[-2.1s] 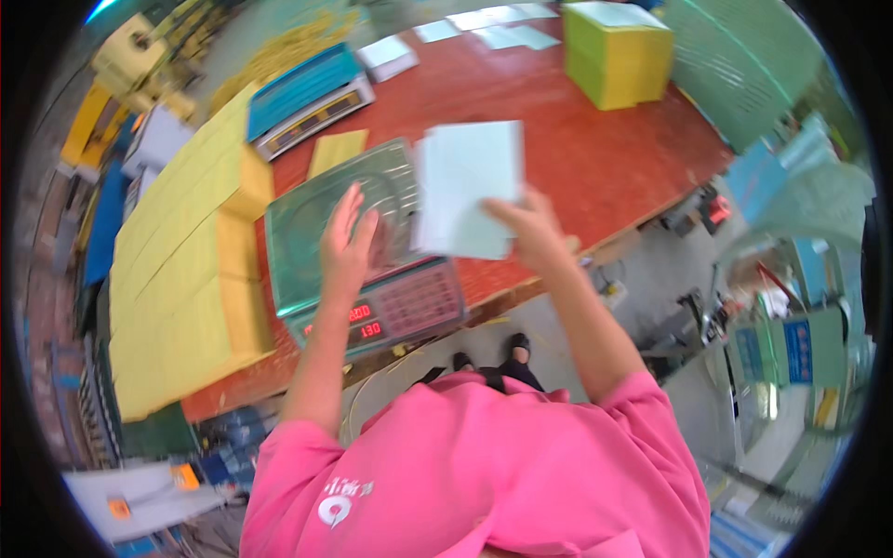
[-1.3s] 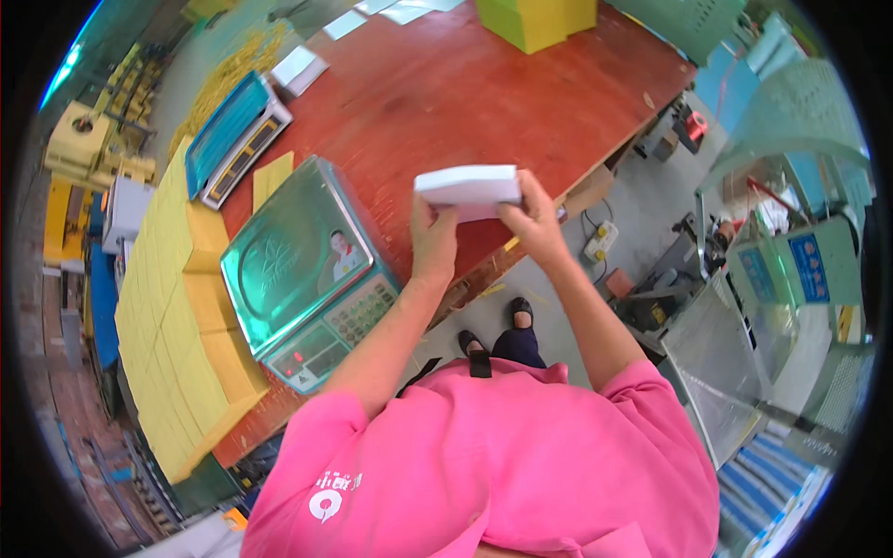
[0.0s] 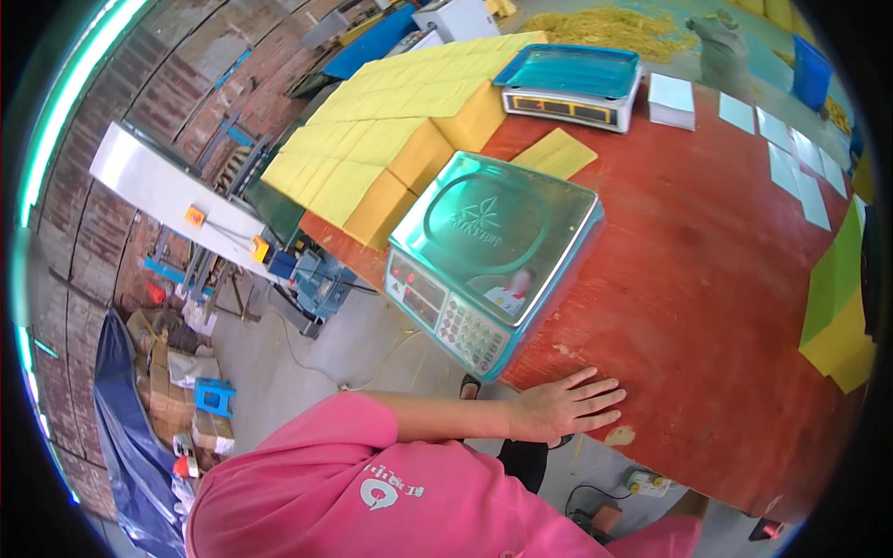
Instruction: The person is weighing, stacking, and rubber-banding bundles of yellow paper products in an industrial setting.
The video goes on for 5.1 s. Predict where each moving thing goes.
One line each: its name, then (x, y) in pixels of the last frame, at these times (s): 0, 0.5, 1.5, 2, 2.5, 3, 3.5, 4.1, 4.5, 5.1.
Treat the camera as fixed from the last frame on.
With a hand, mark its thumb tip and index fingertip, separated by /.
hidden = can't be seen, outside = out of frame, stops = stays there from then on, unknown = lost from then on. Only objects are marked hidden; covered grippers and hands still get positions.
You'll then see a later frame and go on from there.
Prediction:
stack of white paper slips: (667, 485) (693, 453) (693, 453) (693, 453) (693, 453) (693, 453) (693, 453) hidden hidden hidden
thick block of yellow paper: (374, 206) (374, 206) (374, 206) (374, 206) (374, 206) (374, 206) (381, 206) (380, 241) (354, 252) (443, 196)
left hand: (582, 437)/(618, 413) (579, 411)/(615, 404) outside outside outside (325, 337)/(327, 310) (378, 184)/(381, 164) (374, 250)/(378, 218) (329, 243)/(344, 235) (443, 204)/(480, 195)
right hand: (653, 322)/(650, 316) (553, 477)/(558, 470) outside outside (429, 549)/(427, 547) (451, 510)/(448, 508) (419, 376)/(422, 373) (382, 309)/(392, 290) (346, 309)/(365, 279) (436, 232)/(436, 173)

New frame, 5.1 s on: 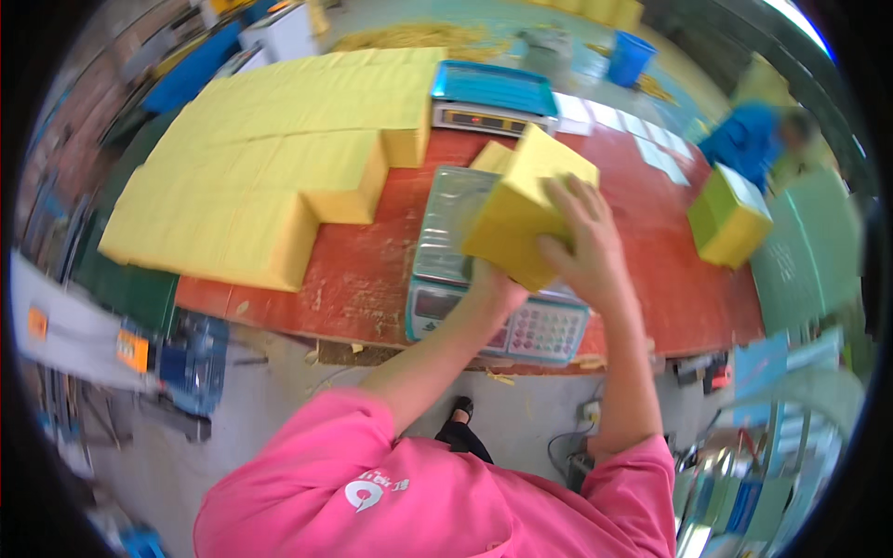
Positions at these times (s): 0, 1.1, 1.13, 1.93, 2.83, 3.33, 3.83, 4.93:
thick block of yellow paper: (530, 206) (524, 215) (524, 215) (524, 215) (524, 215) (524, 215) (524, 215) (555, 231)
thick block of yellow paper: (345, 174) (377, 266) (372, 272) (342, 328) (329, 330) (452, 184) (552, 141) (579, 143)
left hand: (490, 217)/(524, 203) (354, 302)/(372, 257) (352, 313)/(372, 272) (313, 354)/(315, 335) (329, 378)/(312, 349) (365, 190)/(391, 157) (537, 87)/(534, 118) (519, 153)/(532, 163)
right hand: (549, 241)/(553, 184) (373, 233)/(372, 203) (376, 242)/(374, 218) (367, 322)/(373, 296) (378, 328)/(391, 306) (540, 214)/(511, 212) (598, 156)/(578, 169) (596, 196)/(583, 186)

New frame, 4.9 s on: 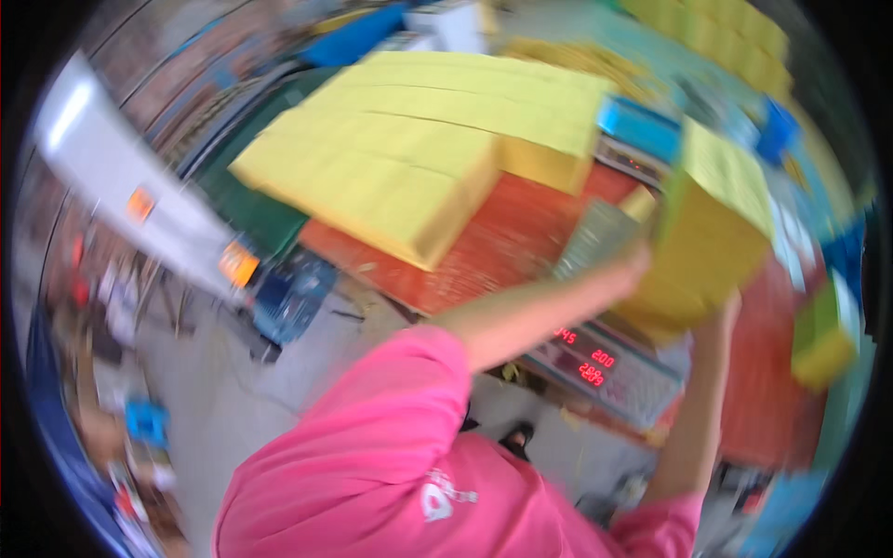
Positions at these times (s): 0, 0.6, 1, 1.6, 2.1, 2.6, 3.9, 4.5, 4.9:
left hand: (661, 205)/(669, 217) (668, 186)/(684, 199) (605, 251)/(605, 230) (463, 339)/(481, 308) (460, 342)/(486, 308) unknown
right hand: (717, 266)/(708, 253) (734, 250)/(722, 236) (754, 318)/(754, 301) (709, 387)/(721, 374) (700, 389)/(714, 381) (696, 379)/(707, 375) (697, 376)/(701, 373) (705, 386)/(713, 374) (700, 385)/(707, 376)

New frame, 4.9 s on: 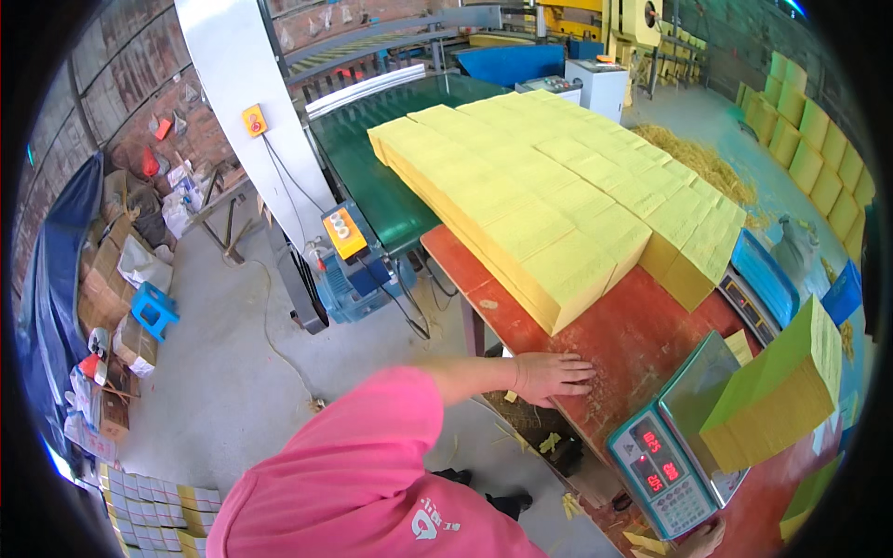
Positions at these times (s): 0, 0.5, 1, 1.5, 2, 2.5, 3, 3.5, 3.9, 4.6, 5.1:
small wad of yellow paper: hidden hidden hidden hidden hidden hidden hidden hidden hidden (842, 400) (772, 502)
left hand: (551, 407)/(589, 388) (552, 411)/(590, 390) (549, 415)/(588, 396) (566, 427)/(596, 423) (604, 421)/(620, 399) (599, 411)/(615, 398) (603, 398)/(612, 385) (817, 368)/(842, 341) (806, 372)/(820, 349) (839, 401)/(850, 386) (815, 369)/(813, 315)
right hand: (712, 523)/(720, 517) (713, 523)/(723, 518) (704, 535)/(706, 531) (711, 526)/(718, 520) (707, 522)/(716, 516) stops

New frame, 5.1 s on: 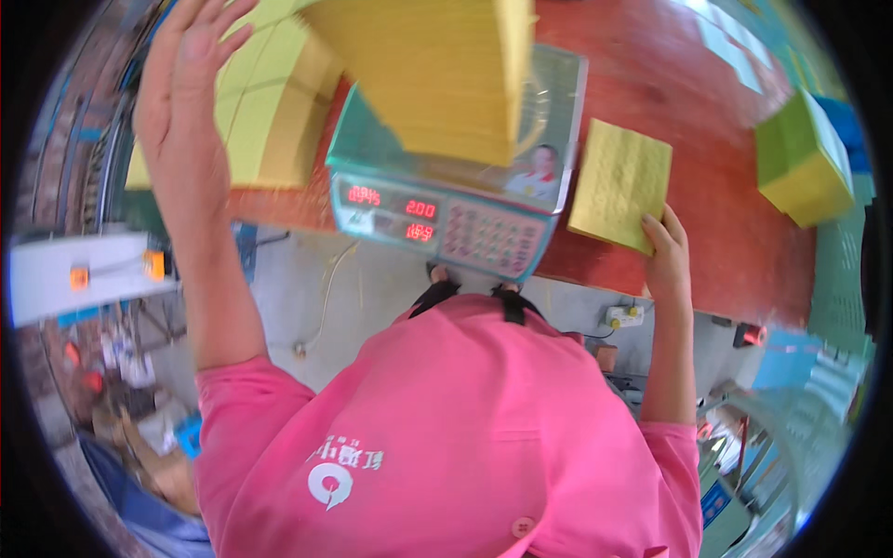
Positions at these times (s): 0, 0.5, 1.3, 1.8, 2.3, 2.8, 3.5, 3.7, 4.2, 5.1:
small wad of yellow paper: (621, 186) (586, 193) (577, 208) stops
thin bunch of yellow sheets: hidden hidden hidden outside (640, 213) (618, 191) (617, 188) (617, 188) (617, 188) hidden
thin bunch of yellow sheets: hidden hidden hidden hidden hidden hidden hidden hidden outside (655, 195)
left hand: (206, 25)/outside (201, 64)/(217, 20) outside (403, 24)/(391, 19) (450, 270)/(469, 226) (327, 215)/(335, 183) (241, 111)/(259, 74) outside outside (545, 292)/(576, 271)
right hand: (647, 217)/(641, 196) (640, 232)/(651, 209) (645, 251)/(667, 227) (673, 210)/(657, 160) (664, 217)/(670, 190) (639, 190)/(640, 162) (654, 201)/(677, 173) (641, 205)/(662, 174) (628, 226)/(645, 196) (666, 218)/(679, 188)

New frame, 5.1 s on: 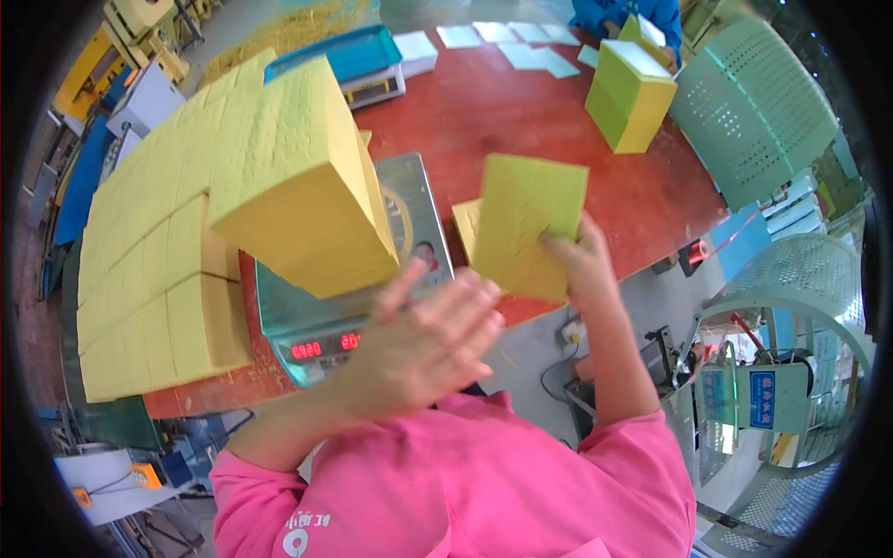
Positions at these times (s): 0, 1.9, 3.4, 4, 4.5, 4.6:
left hand: (474, 354)/(487, 326) (296, 365)/(302, 370) (277, 371)/(285, 373) (289, 359)/(302, 366) stops
right hand: (546, 238)/(544, 207) (445, 174)/(443, 151) (498, 248)/(495, 220) (528, 225)/(522, 205) (473, 222)/(466, 204) (472, 221)/(465, 202)

